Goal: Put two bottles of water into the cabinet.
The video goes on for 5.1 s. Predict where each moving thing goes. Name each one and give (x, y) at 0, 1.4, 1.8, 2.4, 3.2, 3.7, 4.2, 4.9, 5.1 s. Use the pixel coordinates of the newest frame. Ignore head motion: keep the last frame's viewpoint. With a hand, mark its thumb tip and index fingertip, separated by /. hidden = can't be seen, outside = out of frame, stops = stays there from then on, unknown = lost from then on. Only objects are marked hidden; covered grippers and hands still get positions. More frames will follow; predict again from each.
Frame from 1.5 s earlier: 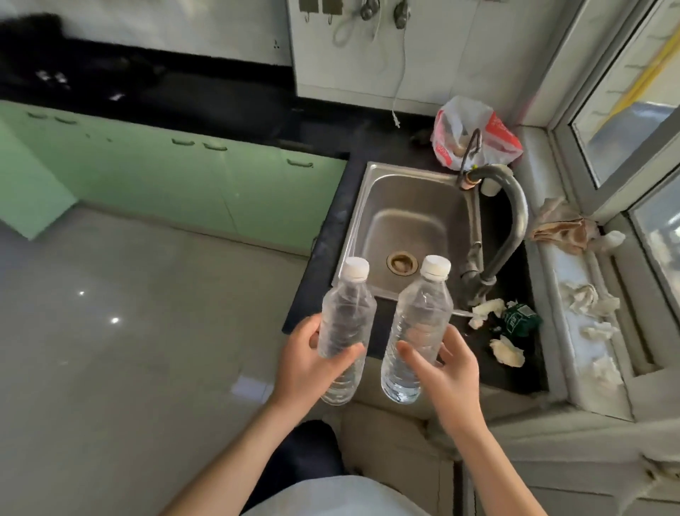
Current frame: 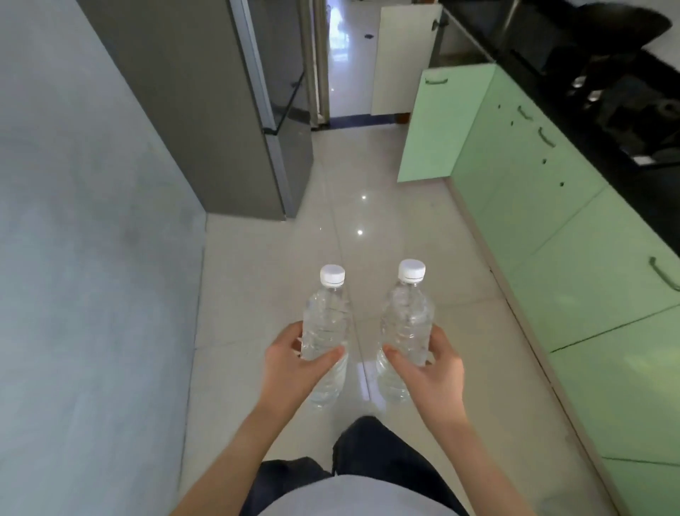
clear water bottle with white cap: (326, 335) (388, 37) (381, 7) outside outside (429, 36) (423, 91) (431, 121) (432, 120)
clear water bottle with white cap: (404, 332) (423, 46) (415, 24) (421, 4) (450, 15) (437, 45) (433, 105) (441, 143) (442, 142)
left hand: (340, 350)/(324, 332) (396, 36)/(387, 32) (388, 4)/(381, 7) outside outside (427, 41)/(428, 39) (423, 93)/(424, 89) (432, 116)/(431, 116) (434, 115)/(432, 116)
right hand: (388, 348)/(402, 329) (417, 40)/(423, 35) (408, 16)/(415, 15) outside (442, 11)/(448, 13) (430, 47)/(438, 48) (426, 104)/(434, 105) (438, 135)/(440, 139) (440, 134)/(439, 138)

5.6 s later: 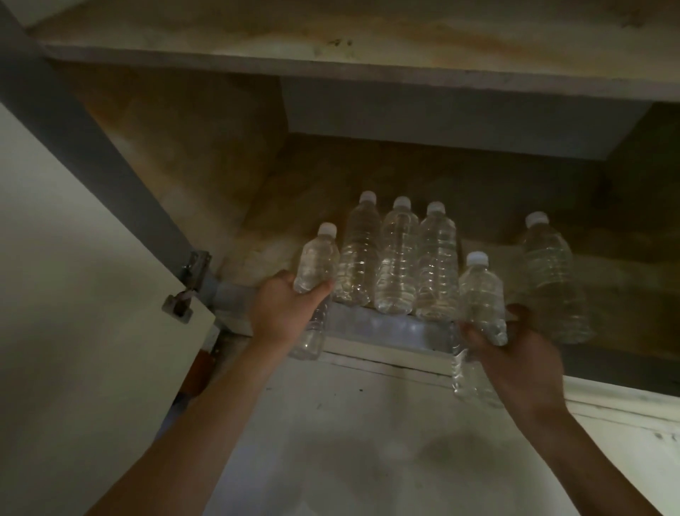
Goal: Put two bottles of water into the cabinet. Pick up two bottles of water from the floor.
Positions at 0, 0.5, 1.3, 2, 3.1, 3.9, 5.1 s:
clear water bottle with white cap: (314, 289) (313, 278) (324, 243) (323, 242) (339, 124) hidden hidden
clear water bottle with white cap: (479, 322) (480, 311) (476, 271) (478, 267) (596, 167) hidden hidden
left hand: (334, 278)/(314, 293) (319, 301)/(309, 276) (329, 259)/(319, 236) (332, 256)/(321, 234) (449, 465)/(392, 385) unknown
right hand: (463, 320)/(486, 319) (476, 345)/(492, 314) (470, 290)/(488, 267) (473, 288)/(486, 262) outside unknown

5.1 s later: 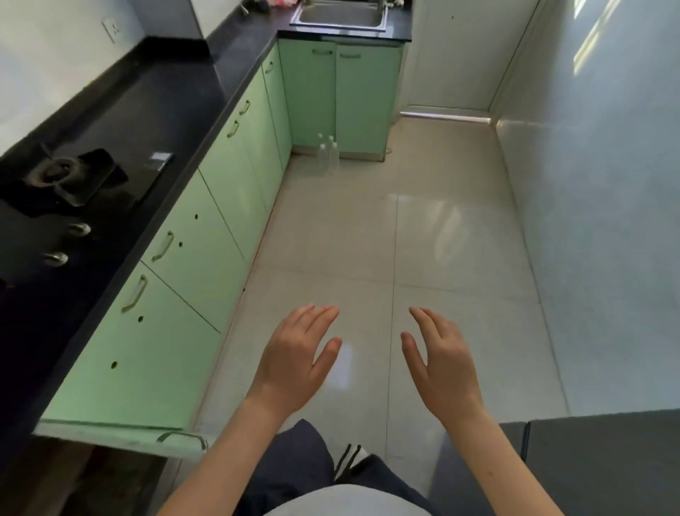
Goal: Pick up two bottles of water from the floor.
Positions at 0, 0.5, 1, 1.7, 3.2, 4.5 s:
clear water bottle with white cap: (322, 160) (322, 160) (322, 160) (322, 160) (323, 160) (322, 10)
clear water bottle with white cap: (334, 159) (334, 159) (334, 159) (334, 159) (335, 159) (343, 17)
left hand: (336, 333)/(335, 311) (340, 174)/(339, 176) (344, 100)/(343, 104) (342, 44)/(339, 51) (328, 166)/(320, 161) (329, 23)/(322, 17)
right hand: (409, 333)/(414, 313) (397, 185)/(403, 184) (391, 104)/(396, 107) (371, 42)/(372, 46) (332, 165)/(336, 159) (341, 24)/(344, 18)

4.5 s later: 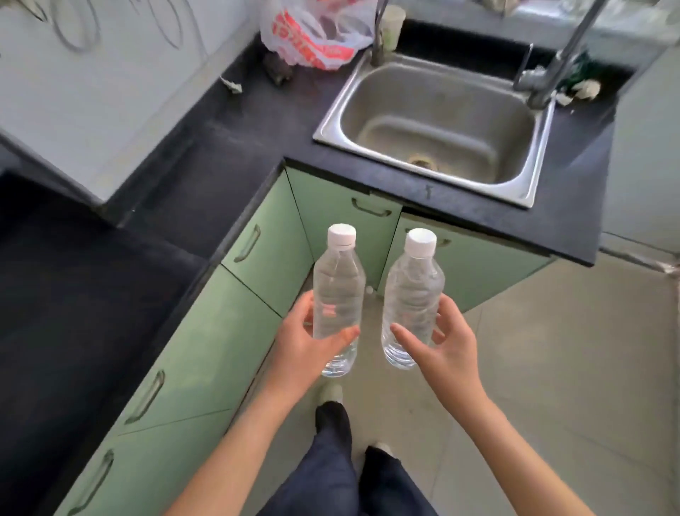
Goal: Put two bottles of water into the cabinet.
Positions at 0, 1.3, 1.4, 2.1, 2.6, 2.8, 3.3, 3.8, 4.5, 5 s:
clear water bottle with white cap: (339, 301) outside outside hidden hidden hidden hidden hidden hidden hidden
clear water bottle with white cap: (411, 299) outside outside hidden hidden hidden hidden hidden hidden outside
left hand: (355, 332)/(341, 303) outside outside unknown
right hand: (394, 331)/(411, 301) outside outside unknown

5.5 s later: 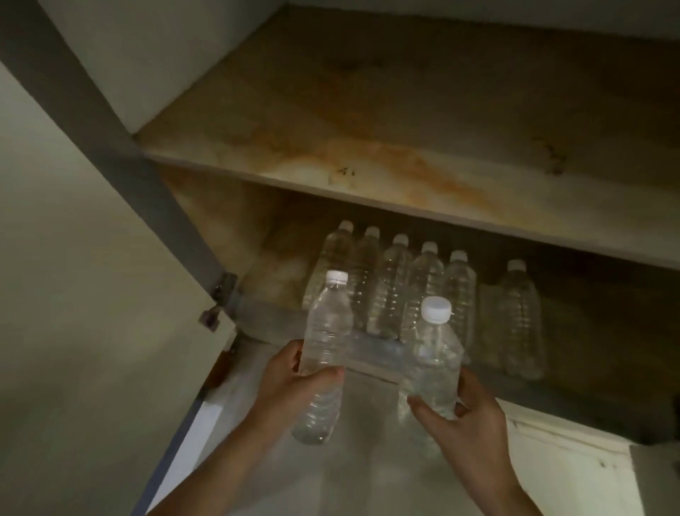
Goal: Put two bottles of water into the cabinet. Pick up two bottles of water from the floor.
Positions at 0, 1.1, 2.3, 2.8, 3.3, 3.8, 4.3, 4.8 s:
clear water bottle with white cap: (324, 356) (344, 252) (341, 269) (338, 270) (340, 269) (340, 263) hidden hidden
clear water bottle with white cap: (430, 375) (405, 327) (381, 284) (373, 283) (376, 280) (376, 268) hidden hidden
left hand: (342, 374)/(329, 354) (359, 263)/(350, 271) (348, 284)/(342, 263) (336, 284)/(333, 262) (336, 286)/(335, 265) (330, 320)/(324, 296) unknown
right hand: (408, 408)/(429, 368) (388, 338)/(404, 329) (370, 267)/(385, 291) (374, 286)/(378, 295) (377, 278)/(376, 279) (393, 323)/(406, 305) unknown

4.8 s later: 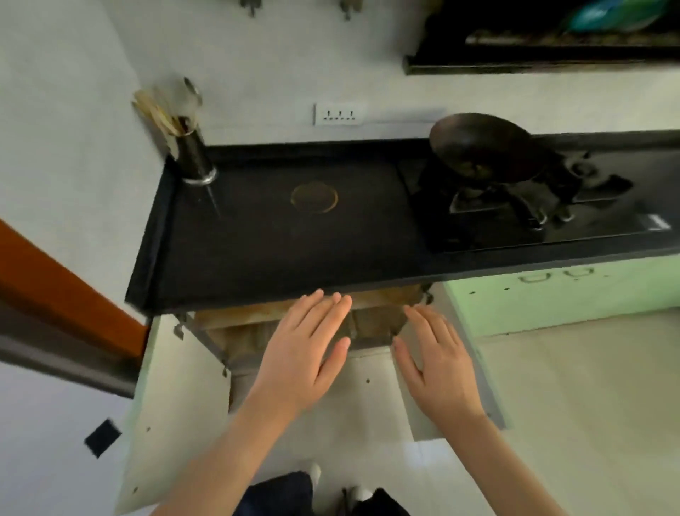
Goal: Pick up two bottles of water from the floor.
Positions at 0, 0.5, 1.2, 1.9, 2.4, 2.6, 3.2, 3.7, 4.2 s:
left hand: (345, 332)/(347, 300) (447, 415)/(453, 394) outside outside outside outside outside outside outside
right hand: (399, 335)/(406, 312) (514, 487)/(533, 477) outside outside outside outside outside outside outside

